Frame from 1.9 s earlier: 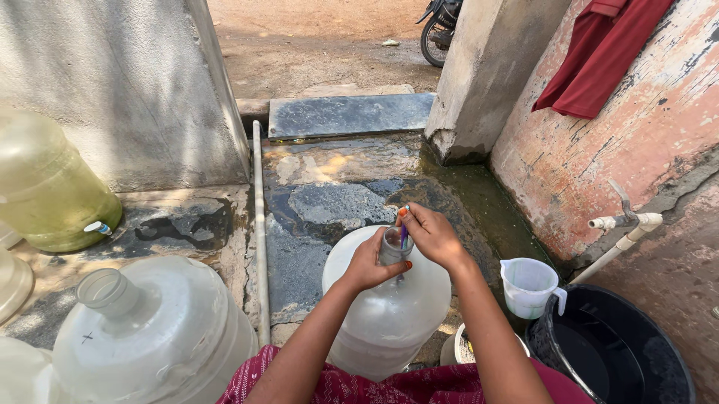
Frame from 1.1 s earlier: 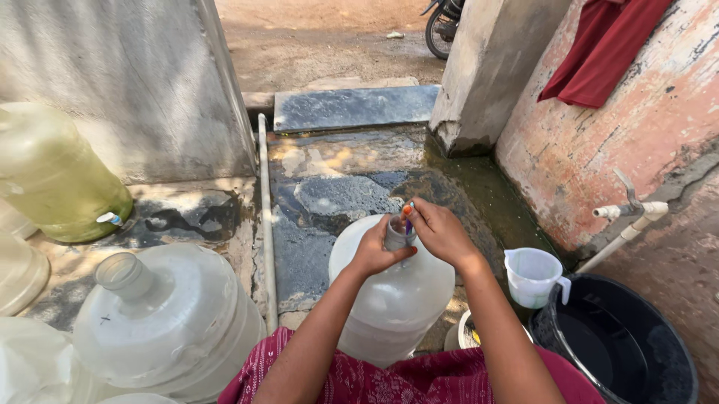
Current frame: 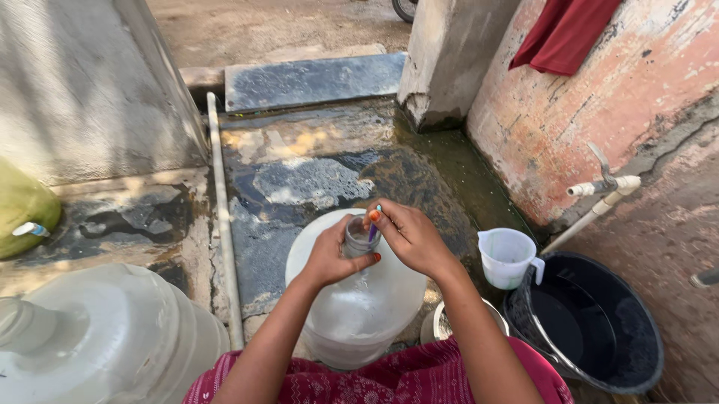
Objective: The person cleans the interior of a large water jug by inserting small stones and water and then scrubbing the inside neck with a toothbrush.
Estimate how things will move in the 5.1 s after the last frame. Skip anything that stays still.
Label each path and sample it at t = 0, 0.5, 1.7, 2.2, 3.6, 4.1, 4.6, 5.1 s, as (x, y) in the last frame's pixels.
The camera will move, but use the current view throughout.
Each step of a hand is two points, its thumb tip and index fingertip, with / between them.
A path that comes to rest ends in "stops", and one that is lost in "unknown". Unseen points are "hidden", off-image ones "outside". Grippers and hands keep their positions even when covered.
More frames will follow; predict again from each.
purple and teal toothbrush: (372, 233) (361, 224) (366, 220) (375, 219) (374, 208) (380, 210) (378, 204) (368, 212)
large clear plastic water jug: (355, 287) (344, 276) (352, 285) (357, 284) (356, 284) (354, 285) (338, 287) (342, 284)
left hand: (376, 259)/(366, 231) (365, 252)/(356, 227) (371, 250)/(365, 217) (377, 256)/(372, 224) (374, 249)/(367, 218) (379, 250)/(370, 214) (370, 248)/(347, 220) (370, 247)/(347, 217)
right hand: (374, 217)/(373, 222) (366, 205)/(365, 209) (369, 195)/(365, 204) (387, 190)/(384, 199) (393, 185)/(380, 192) (394, 194)/(383, 193) (408, 179)/(395, 176) (382, 190)/(375, 187)

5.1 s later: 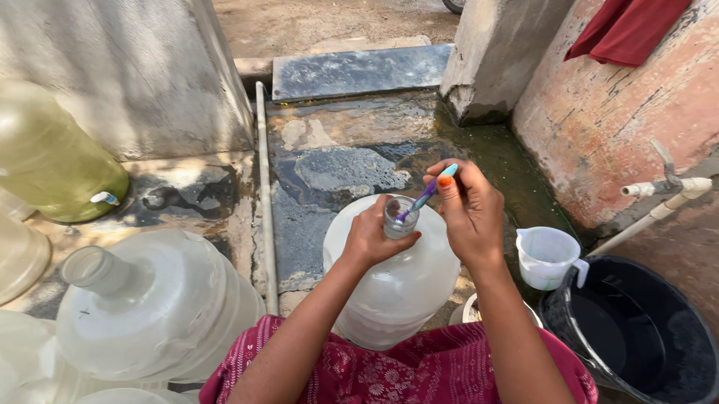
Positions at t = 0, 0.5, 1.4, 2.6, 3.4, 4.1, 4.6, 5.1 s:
purple and teal toothbrush: (422, 199) (438, 196) (424, 212) (396, 217) (412, 212) (431, 201) (441, 196) (406, 211)
large clear plastic water jug: (390, 270) (398, 267) (403, 265) (394, 274) (393, 279) (405, 275) (409, 269) (410, 269)
left hand: (420, 236)/(398, 206) (419, 247)/(405, 209) (402, 247)/(409, 214) (413, 250)/(395, 193) (408, 254)/(407, 210) (420, 251)/(419, 210) (408, 246)/(417, 205) (400, 247)/(419, 206)
right hand: (438, 177)/(430, 174) (457, 174)/(447, 173) (428, 182)/(424, 191) (398, 197)/(400, 196) (417, 180)/(412, 190) (444, 175)/(436, 180) (458, 164)/(449, 174) (407, 198)/(409, 199)

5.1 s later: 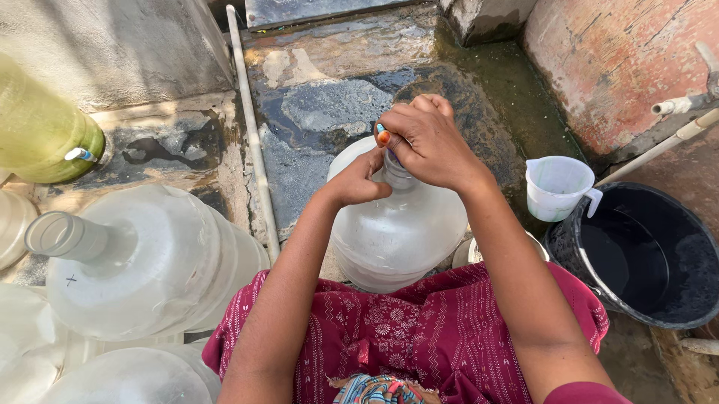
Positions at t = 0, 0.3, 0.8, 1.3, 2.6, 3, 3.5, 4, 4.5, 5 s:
purple and teal toothbrush: (389, 151) (403, 148) (398, 145) (409, 145) (405, 150) (393, 142) (397, 150) (381, 161) (398, 154) (391, 143)
left hand: (385, 191)/(404, 145) (382, 190)/(407, 148) (381, 191)/(405, 152) (389, 197)/(405, 146) (353, 179)/(364, 147) (422, 189)/(390, 149) (396, 200)/(397, 149) (393, 207)/(393, 171) (386, 216)/(393, 147) (363, 195)/(380, 159)
right hand: (390, 136)/(391, 137) (405, 106)/(403, 121) (414, 108)/(417, 125) (406, 113)/(404, 121) (399, 115)/(399, 124) (398, 108)/(399, 117) (401, 107)/(397, 121) (385, 151)/(380, 141) (404, 108)/(397, 120) (399, 119)/(398, 116)

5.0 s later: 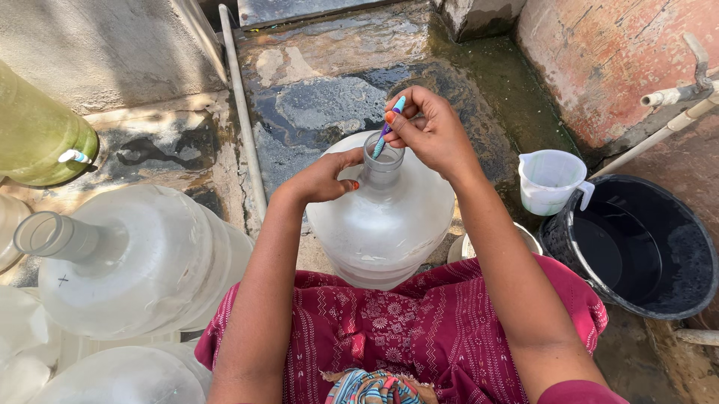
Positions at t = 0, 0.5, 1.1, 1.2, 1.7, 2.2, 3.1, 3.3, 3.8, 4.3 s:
purple and teal toothbrush: (383, 138) (399, 131) (416, 120) (415, 123) (404, 125) (393, 128) (389, 137) (382, 140) (405, 119) (422, 110)
left hand: (357, 190)/(373, 154) (366, 199)/(380, 151) (387, 202)/(381, 148) (387, 199)/(382, 149) (390, 189)/(384, 152) (389, 188)/(386, 152) (364, 149)/(367, 150) (363, 145)/(364, 153) (377, 157)/(378, 151) (383, 167)/(379, 152)
right hand: (390, 113)/(389, 111) (407, 87)/(400, 101) (431, 86)/(422, 101) (428, 97)/(422, 109) (412, 99)/(413, 103) (406, 109)/(408, 103) (398, 102)/(398, 106) (388, 111)/(385, 115) (427, 83)/(418, 93) (444, 71)/(430, 83)

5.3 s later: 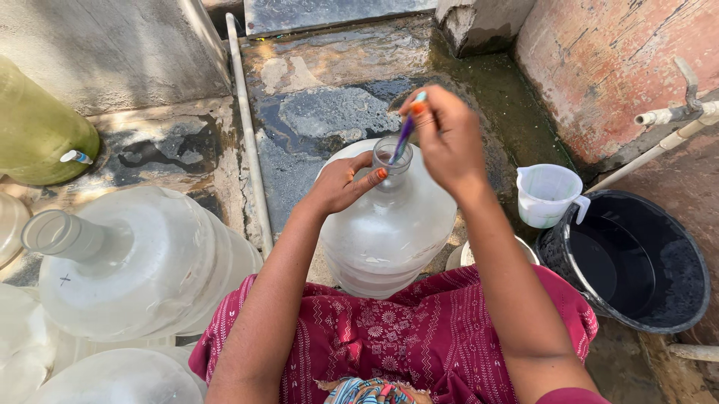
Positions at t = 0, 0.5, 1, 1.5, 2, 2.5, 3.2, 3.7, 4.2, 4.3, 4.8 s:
purple and teal toothbrush: (403, 138) (394, 141) (399, 148) (381, 152) (375, 155) (382, 164) (382, 165) (414, 143) (418, 145) (407, 149) (418, 141)
large clear plastic water jug: (384, 218) (383, 221) (382, 221) (376, 220) stops
left hand: (386, 175)/(384, 161) (386, 176)/(385, 160) (386, 176)/(382, 158) (409, 187)/(375, 146) (385, 202)/(386, 154) (381, 203)/(387, 154) (386, 211)/(388, 154) (383, 214)/(390, 158) (388, 222)/(377, 150) (388, 222)/(378, 151) (392, 210)/(376, 154)
right hand: (414, 105)/(406, 114) (397, 106)/(392, 113) (400, 117)/(398, 125) (381, 130)/(381, 130) (386, 123)/(385, 131) (378, 132)/(379, 145) (389, 135)/(388, 139) (426, 107)/(419, 121) (427, 111)/(424, 122) (412, 118)/(410, 128) (428, 106)/(423, 120)

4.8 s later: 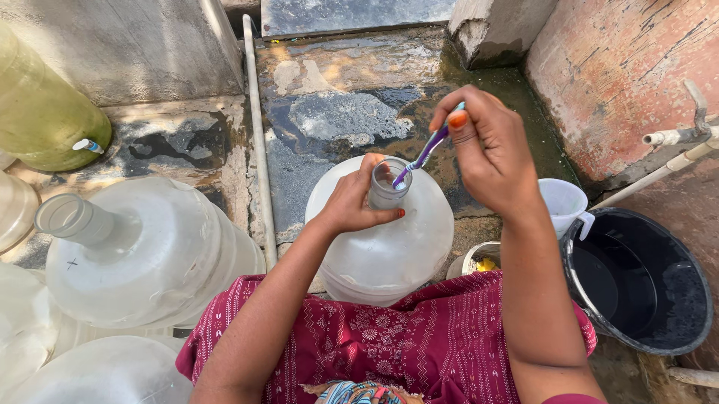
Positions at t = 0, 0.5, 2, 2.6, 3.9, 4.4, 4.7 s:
purple and teal toothbrush: (428, 149) (419, 152) (395, 172) (386, 179) (402, 158) (386, 175) (387, 173)
left hand: (399, 216)/(385, 160) (388, 220)/(397, 167) (388, 217)/(395, 161) (405, 208)/(376, 154) (376, 230)/(380, 155) (368, 248)/(363, 160) (380, 224)/(381, 167)
right hand: (440, 115)/(434, 129) (437, 111)/(429, 126) (399, 139)/(394, 140) (384, 154)/(387, 156) (415, 125)/(409, 134) (383, 148)/(385, 156) (386, 136)/(386, 145)

